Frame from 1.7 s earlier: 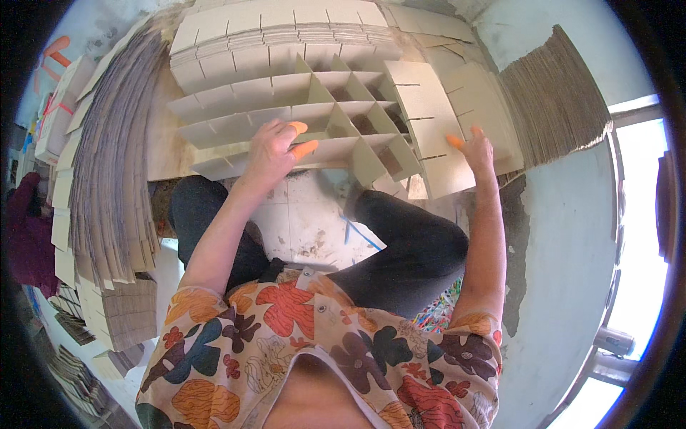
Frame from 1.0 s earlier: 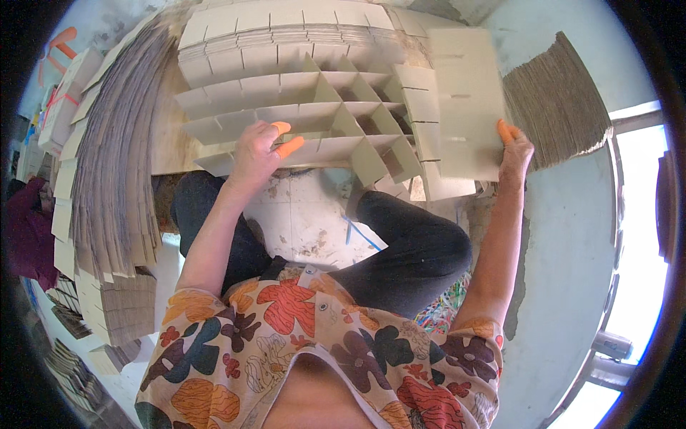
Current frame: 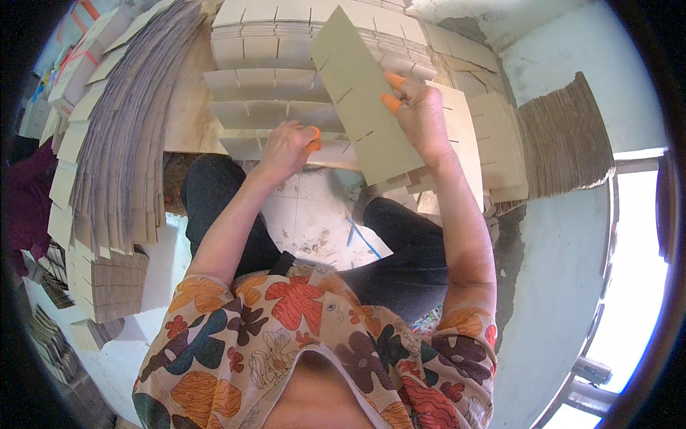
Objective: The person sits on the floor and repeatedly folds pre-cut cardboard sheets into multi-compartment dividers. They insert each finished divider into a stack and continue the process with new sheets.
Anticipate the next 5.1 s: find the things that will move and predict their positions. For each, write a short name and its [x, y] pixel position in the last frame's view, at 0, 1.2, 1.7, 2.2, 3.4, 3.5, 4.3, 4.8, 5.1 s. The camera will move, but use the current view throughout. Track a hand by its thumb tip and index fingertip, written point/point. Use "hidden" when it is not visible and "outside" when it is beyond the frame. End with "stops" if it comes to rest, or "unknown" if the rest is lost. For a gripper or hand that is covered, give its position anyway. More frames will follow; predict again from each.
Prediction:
cardboard divider grid: [311, 116] [329, 118] [333, 118] [330, 120] [315, 119] [313, 118] [328, 120] stops
short slotted cardboard sheet: [367, 99] [335, 121] stops
short slotted cardboard sheet: [458, 139] [458, 139] [455, 148] [488, 133] [308, 105] [305, 104] [291, 118] stops
left hand: [317, 145]/[313, 139] [314, 143]/[310, 136] [314, 143]/[312, 134] [315, 146]/[311, 133] [277, 139]/[273, 135] [278, 139]/[273, 134] [275, 137]/[273, 131] stops
right hand: [384, 100]/[388, 81] [367, 132]/[374, 118] [467, 161]/[478, 162] [509, 150]/[510, 151] [324, 82]/[320, 75] [317, 84]/[313, 74] [312, 113]/[322, 102] [463, 163]/[480, 163] [471, 162]/[473, 168]

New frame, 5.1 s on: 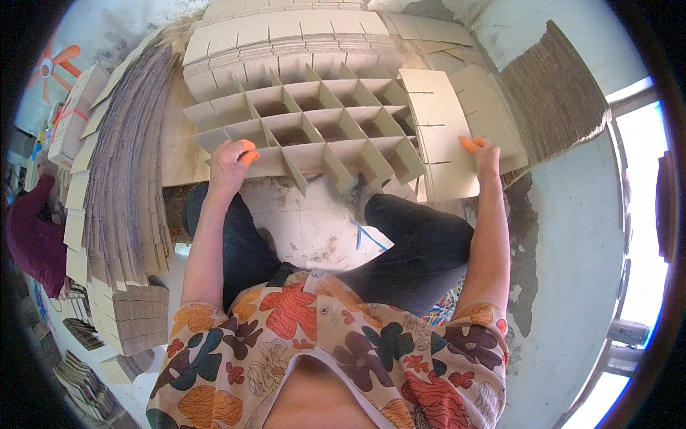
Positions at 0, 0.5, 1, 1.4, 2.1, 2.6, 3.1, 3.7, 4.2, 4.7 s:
cardboard divider grid: [309, 125] [307, 127] [281, 137] [292, 135] [294, 130] [294, 125] [298, 126] [299, 125] [291, 130] [300, 122]
short slotted cardboard sheet: [441, 131] [475, 95] [260, 106] [230, 113] [217, 124] [227, 130] [215, 140] [224, 139] [223, 157] hidden
left hand: [253, 155]/[251, 150] [257, 156]/[252, 147] [228, 165]/[219, 154] [230, 162]/[225, 158] [232, 162]/[228, 156] [234, 159]/[230, 155] [236, 159]/[231, 154] [233, 160]/[229, 157] [242, 159]/[247, 120] [271, 133]/[285, 77]
right hand: [461, 140]/[465, 146] [501, 113]/[504, 111] [305, 90]/[310, 60] [254, 100]/[256, 80] [243, 105]/[246, 100] [243, 114]/[244, 110] [245, 145]/[244, 130] [261, 152]/[254, 139] [312, 103]/[325, 92] [338, 113]/[353, 78]

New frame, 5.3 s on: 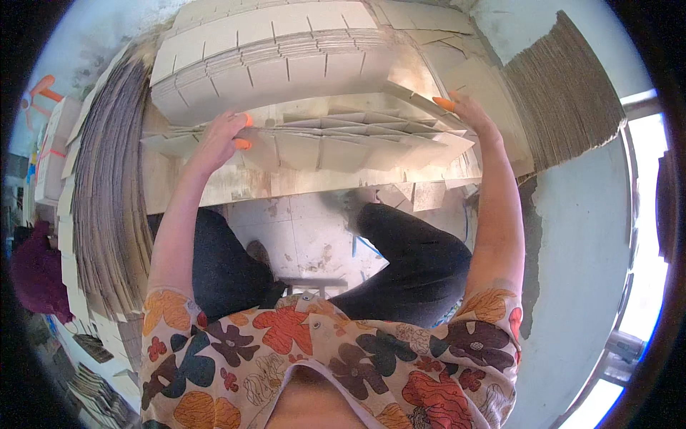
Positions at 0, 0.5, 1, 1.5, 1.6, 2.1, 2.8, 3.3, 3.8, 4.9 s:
cardboard divider grid: [316, 142] [322, 141] [296, 121] [38, 216] [44, 211] [72, 207] hidden hidden hidden hidden
short slotted cardboard sheet: [423, 99] [428, 104] [473, 90] [465, 106] [464, 109] [465, 113] [354, 104] [364, 102] [475, 114] [459, 97]
left hand: [248, 143]/[246, 124] [240, 147]/[239, 133] [173, 175]/[176, 163] [33, 219]/[27, 205] [41, 212]/[37, 205] [81, 166]/[72, 175] [273, 101]/[277, 89] [311, 109]/[302, 106] [313, 128]/[314, 123] [320, 68]/[314, 49]
right hand: [437, 100]/[448, 99] [447, 119]/[448, 110] [478, 112]/[476, 107] [474, 118]/[478, 119] [475, 121]/[479, 124] [471, 123]/[476, 123] [332, 137]/[336, 105] [389, 137]/[404, 128] [483, 125]/[492, 120] [475, 112]/[487, 105]

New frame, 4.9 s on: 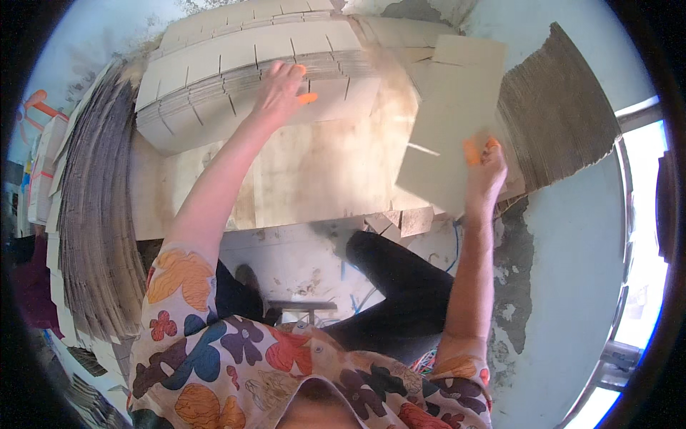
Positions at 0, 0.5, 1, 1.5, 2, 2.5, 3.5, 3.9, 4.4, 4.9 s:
short slotted cardboard sheet: [452, 123] [412, 87] [405, 92] [404, 94] [397, 97] [392, 93] [367, 85] [368, 85] [365, 89] [369, 101]
long slotted cardboard strip: [247, 107] [247, 107] [251, 107] [252, 119] [246, 128] [269, 180] [309, 169] [307, 171] [307, 176] [306, 185]
long slotted cardboard strip: hidden hidden hidden hidden hidden hidden [246, 109] [245, 123] [248, 125] [297, 141]
left hand: [310, 93]/[304, 73] [321, 84]/[321, 82] [318, 83]/[319, 81] [320, 98]/[323, 94] [321, 115]/[322, 112] [355, 156]/[360, 149] [316, 88]/[319, 75] [317, 91]/[321, 88] [324, 97]/[324, 97] [331, 96]/[318, 87]
right hand: [468, 140]/[481, 132] [422, 125]/[450, 101] [420, 126]/[442, 103] [419, 125]/[441, 102] [412, 124]/[436, 99] [401, 132]/[422, 102] [385, 155]/[403, 110] [384, 157]/[403, 112] [388, 160]/[400, 115] [388, 175]/[399, 133]

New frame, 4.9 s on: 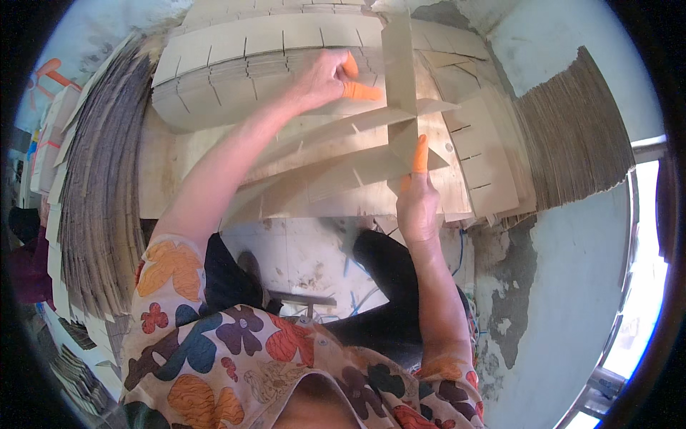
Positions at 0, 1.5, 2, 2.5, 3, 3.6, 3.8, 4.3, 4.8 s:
short slotted cardboard sheet: [401, 102] [410, 113] [408, 145] [407, 172] [415, 180] stops
long slotted cardboard strip: [327, 180] [332, 186] [324, 206] [317, 198] [324, 209] [320, 208] [318, 209] [301, 211] [301, 214]
long slotted cardboard strip: [322, 134] [329, 145] [326, 158] [303, 161] [290, 161] stops
long slotted cardboard strip: [257, 88] [275, 102] [294, 116] [282, 136] [275, 131] stops
short slotted cardboard sheet: [485, 150] [485, 150] [485, 150] [485, 150] [489, 157] [497, 151] [505, 143] [421, 149] [391, 157]
left hand: [361, 92]/[348, 82] [359, 77]/[356, 70] [364, 100]/[357, 98] [335, 118]/[326, 105] [285, 218]/[282, 199] [282, 212]/[275, 194] [293, 214]/[289, 194] [321, 213]/[316, 202] [323, 211]/[316, 207]
right hand: [408, 179]/[425, 138] [415, 193]/[432, 148] [414, 217]/[422, 167] [413, 209]/[413, 178] [492, 188]/[521, 173] [516, 186]/[529, 180] [532, 176]/[543, 173] [460, 192]/[481, 155] [427, 206]/[438, 159]

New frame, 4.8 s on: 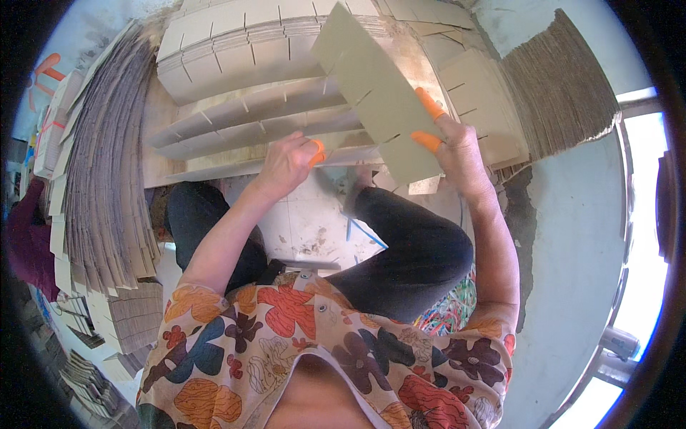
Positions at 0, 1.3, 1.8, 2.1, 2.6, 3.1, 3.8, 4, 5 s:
long slotted cardboard strip: [300, 161] [322, 153] [324, 150] [323, 151] [293, 156] [276, 158] [273, 156] [272, 154] [267, 155]
short slotted cardboard sheet: [381, 97] [351, 121] stops
short slotted cardboard sheet: [482, 107] [482, 107] [483, 108] [497, 100] [410, 83] [375, 82] [319, 108] [315, 103] [312, 121]
short slotted cardboard sheet: hidden hidden hidden [467, 100] [369, 120] [344, 113] [357, 104] stops
left hand: [321, 156]/[315, 153] [320, 152]/[312, 136] [308, 151]/[302, 135] [308, 152]/[298, 136] [312, 157]/[300, 138] [309, 153]/[300, 141] stops
right hand: [419, 138]/[423, 93] [477, 119]/[486, 109] [506, 142]/[515, 135] [516, 129]/[524, 130] [464, 116]/[463, 112] [438, 123]/[447, 97] [358, 144]/[352, 119] [353, 148]/[349, 125] [409, 123]/[426, 102]

